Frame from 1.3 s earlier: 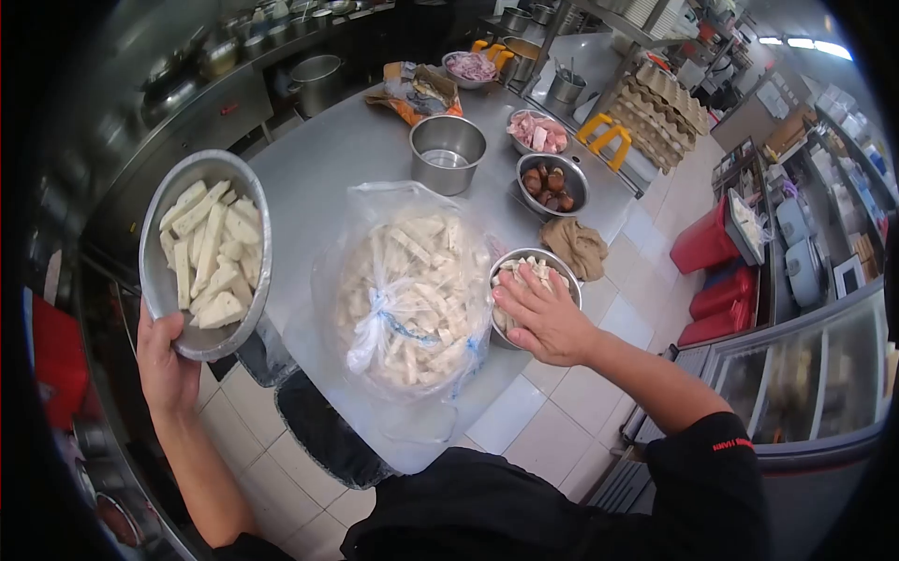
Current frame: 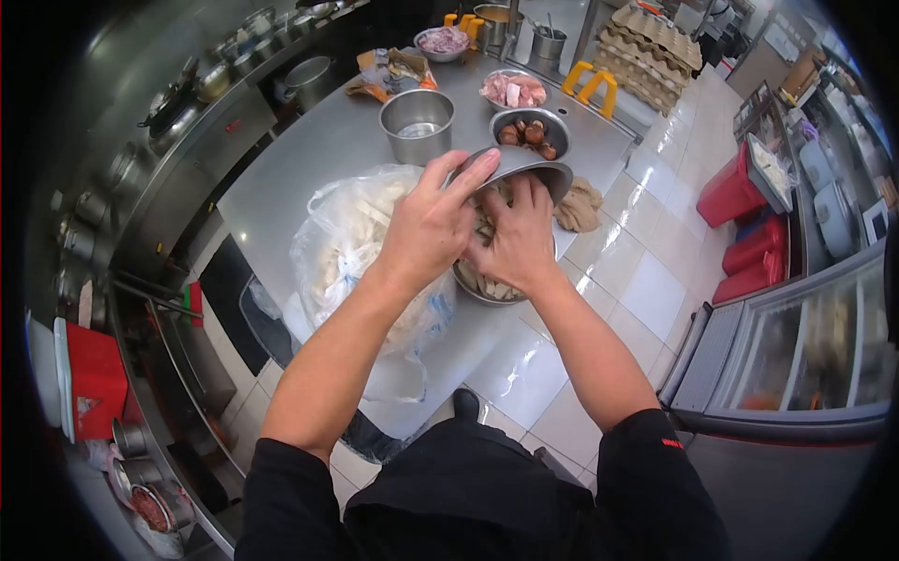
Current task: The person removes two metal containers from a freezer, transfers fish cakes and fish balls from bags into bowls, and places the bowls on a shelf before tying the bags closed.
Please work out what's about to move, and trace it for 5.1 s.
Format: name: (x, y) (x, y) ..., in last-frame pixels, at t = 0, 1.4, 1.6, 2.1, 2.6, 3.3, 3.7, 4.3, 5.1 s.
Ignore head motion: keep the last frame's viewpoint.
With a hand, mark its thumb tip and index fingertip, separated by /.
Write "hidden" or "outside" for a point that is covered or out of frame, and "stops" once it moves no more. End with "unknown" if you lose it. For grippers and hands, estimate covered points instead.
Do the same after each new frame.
shallow steel bowl: (514, 171) (380, 140) (137, 324) outside hidden hidden hidden hidden hidden
metal container of fish cake strips: (492, 275) (492, 275) (492, 275) (492, 275) (492, 275) (510, 241) (503, 240) (496, 249) (480, 249)
left hand: (460, 204)/(493, 156) (304, 184)/(299, 128) (149, 383)/(138, 369) outside (245, 494)/(240, 481) (541, 280)/(488, 201) (538, 277)/(486, 207) (481, 280)/(437, 220) (300, 220)/(296, 226)
right hand: (462, 234)/(477, 188) (473, 265)/(485, 226) (482, 249)/(485, 210) (485, 240)/(489, 207) (493, 209)/(493, 177) (507, 264)/(488, 185) (498, 258)/(493, 196) (526, 225)/(503, 187) (415, 316)/(394, 273)

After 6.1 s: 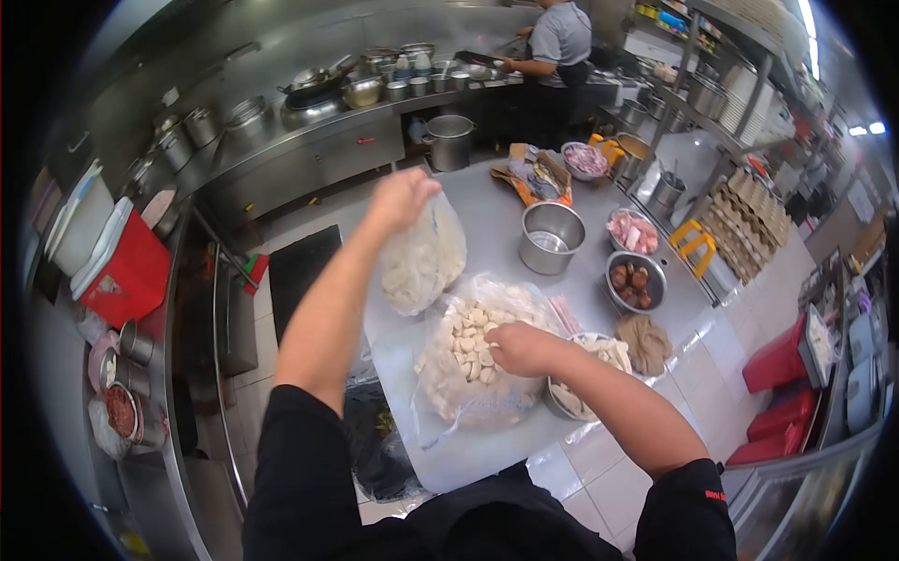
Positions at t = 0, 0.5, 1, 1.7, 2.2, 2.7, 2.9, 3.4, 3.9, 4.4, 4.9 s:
single fish cake strip: hidden hidden hidden hidden hidden hidden (438, 346) (533, 295) (597, 355) hidden hidden
left hand: (436, 185)/(423, 188) (489, 352)/(480, 336) (490, 408)/(446, 367) (476, 380)/(434, 356) (414, 353)/(412, 355) (426, 360)/(418, 358) (428, 353)/(421, 350) (397, 373)/(390, 369) (544, 387)/(544, 369) (613, 385)/(586, 339) (624, 376)/(588, 332)
right hand: (493, 354)/(495, 349) (525, 374)/(487, 341) (512, 391)/(455, 341) (505, 370)/(484, 308) (460, 337)/(457, 328) (464, 340)/(458, 329) (447, 350)/(443, 343) (541, 304)/(536, 294) (602, 371)/(602, 346) (601, 410)/(595, 348) (592, 395)/(594, 335)

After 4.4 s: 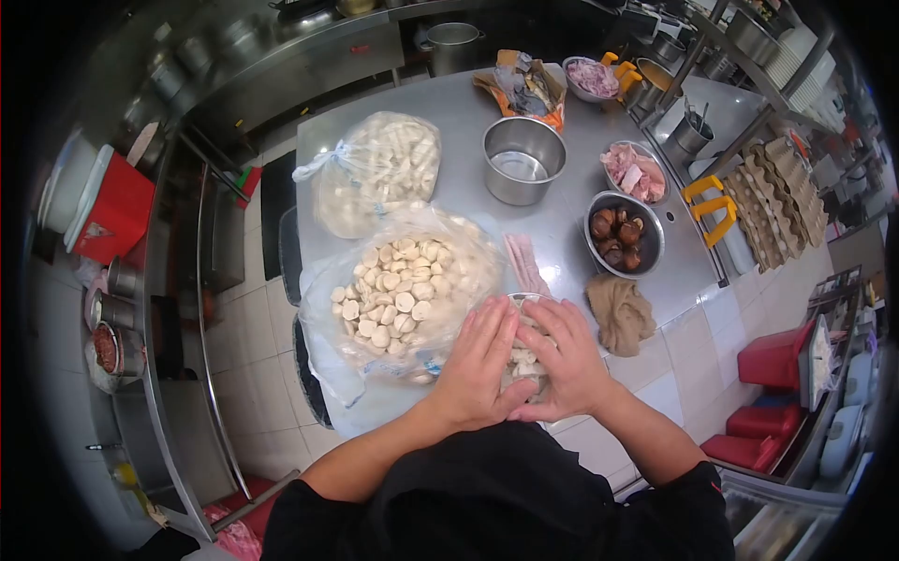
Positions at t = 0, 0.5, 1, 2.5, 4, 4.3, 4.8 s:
metal container of fish cake strips: (521, 356) (521, 356) (521, 356) (520, 349) (600, 282) stops
open plastic bag of fish ball pieces: (403, 296) (403, 296) (403, 296) (403, 296) (403, 296) (409, 294) (413, 320)
left hand: (532, 383)/(510, 311) (553, 373)/(522, 298) (454, 385)/(449, 357) (475, 379)/(454, 327) (459, 309)/(447, 293) (375, 240)/(360, 237) (409, 270)/(409, 237)
right hand: (514, 407)/(520, 326) (510, 383)/(527, 306) (551, 396)/(587, 303) (512, 413)/(562, 321) (614, 307)/(635, 223) (445, 252)/(467, 211) (437, 276)/(444, 244)

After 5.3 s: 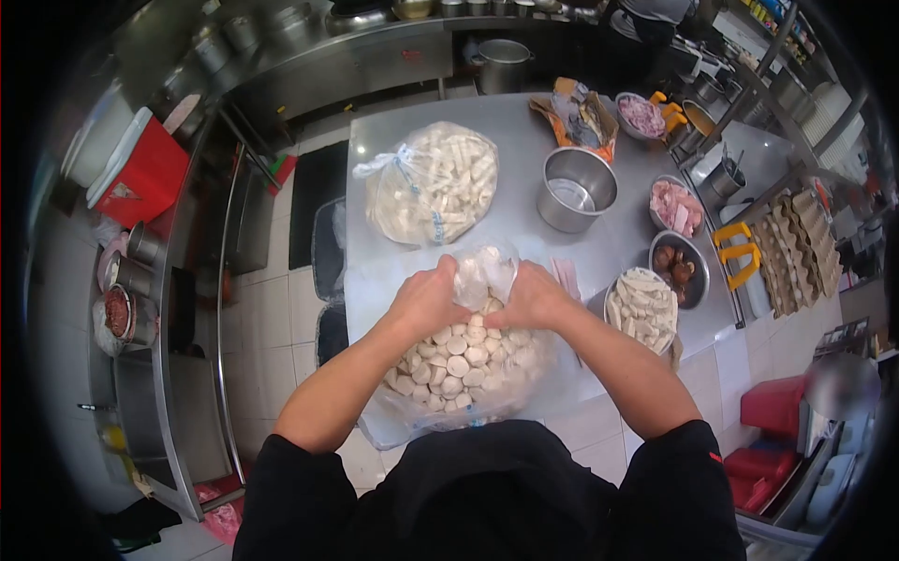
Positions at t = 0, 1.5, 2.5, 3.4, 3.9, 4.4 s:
open plastic bag of fish ball pieces: (461, 351) (586, 359) stops
handful of fish ball pieces: hidden (459, 273) (561, 165) (581, 189) stops
left hand: (466, 320)/(448, 278) (451, 276)/(437, 257) (550, 146)/(558, 154) (428, 362)/(430, 310) (478, 348)/(466, 306) unknown
right hand: (495, 323)/(506, 283) (469, 296)/(468, 252) (563, 179)/(574, 143) (444, 333)/(462, 318) (471, 342)/(482, 324) unknown

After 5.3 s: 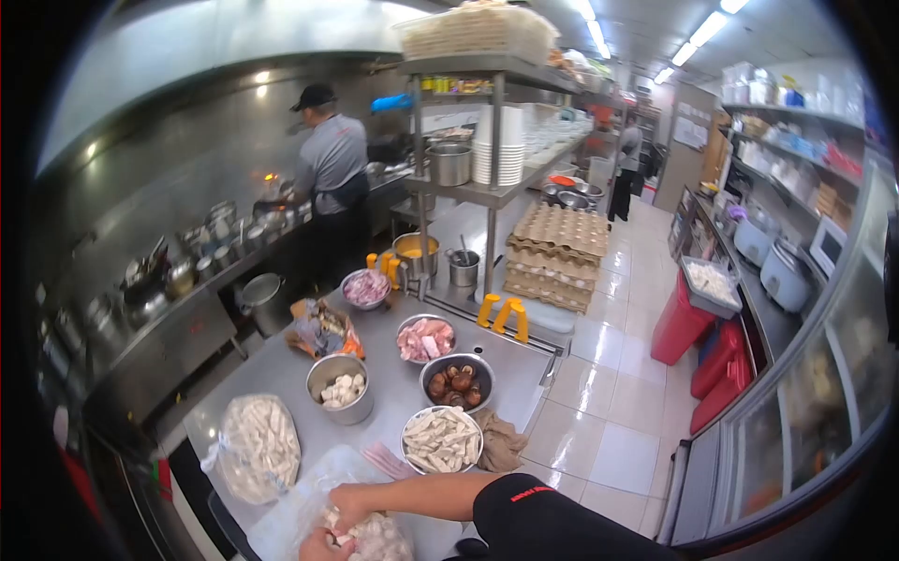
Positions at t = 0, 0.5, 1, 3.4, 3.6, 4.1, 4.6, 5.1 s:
open plastic bag of fish ball pieces: (351, 525) (351, 525) (351, 525) (356, 531) (343, 544) (314, 548) (329, 552) (344, 555)
handful of fish ball pieces: hidden hidden hidden (312, 553) (305, 442) hidden hidden hidden
handful of fish ball pieces: hidden hidden hidden hidden hidden hidden (319, 560) (311, 513)

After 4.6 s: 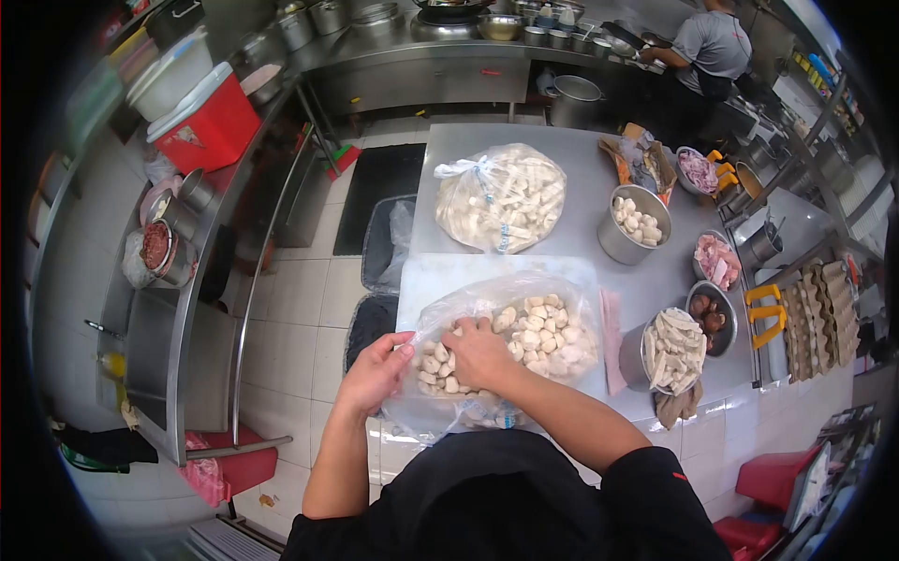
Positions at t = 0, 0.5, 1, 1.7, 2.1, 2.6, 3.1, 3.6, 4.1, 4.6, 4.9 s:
small steel bowl of fish balls: hidden hidden hidden hidden (160, 209) (160, 209) (160, 209) (164, 211) (165, 209) (139, 188) (159, 166)
handful of fish ball pieces: (464, 337) (542, 302) (667, 198) hidden hidden hidden hidden hidden hidden hidden hidden
left hand: (406, 348)/(407, 338) (451, 368)/(460, 340) (459, 349)/(470, 331) (658, 228)/(652, 216) (609, 193)/(607, 184) (201, 188)/(208, 191) (119, 237)/(121, 240) (152, 226)/(148, 230) (150, 217)/(153, 219) (130, 202)/(134, 201) (148, 185)/(153, 176)
right hand: (456, 373)/(448, 341) (522, 315)/(522, 301) (648, 205)/(654, 194) (674, 217)/(667, 205) (682, 198)/(672, 183) (539, 196)/(543, 193) (336, 261)/(348, 256) (339, 336)/(355, 341) (336, 354)/(365, 361) (314, 332)/(345, 332) (287, 292)/(318, 282)

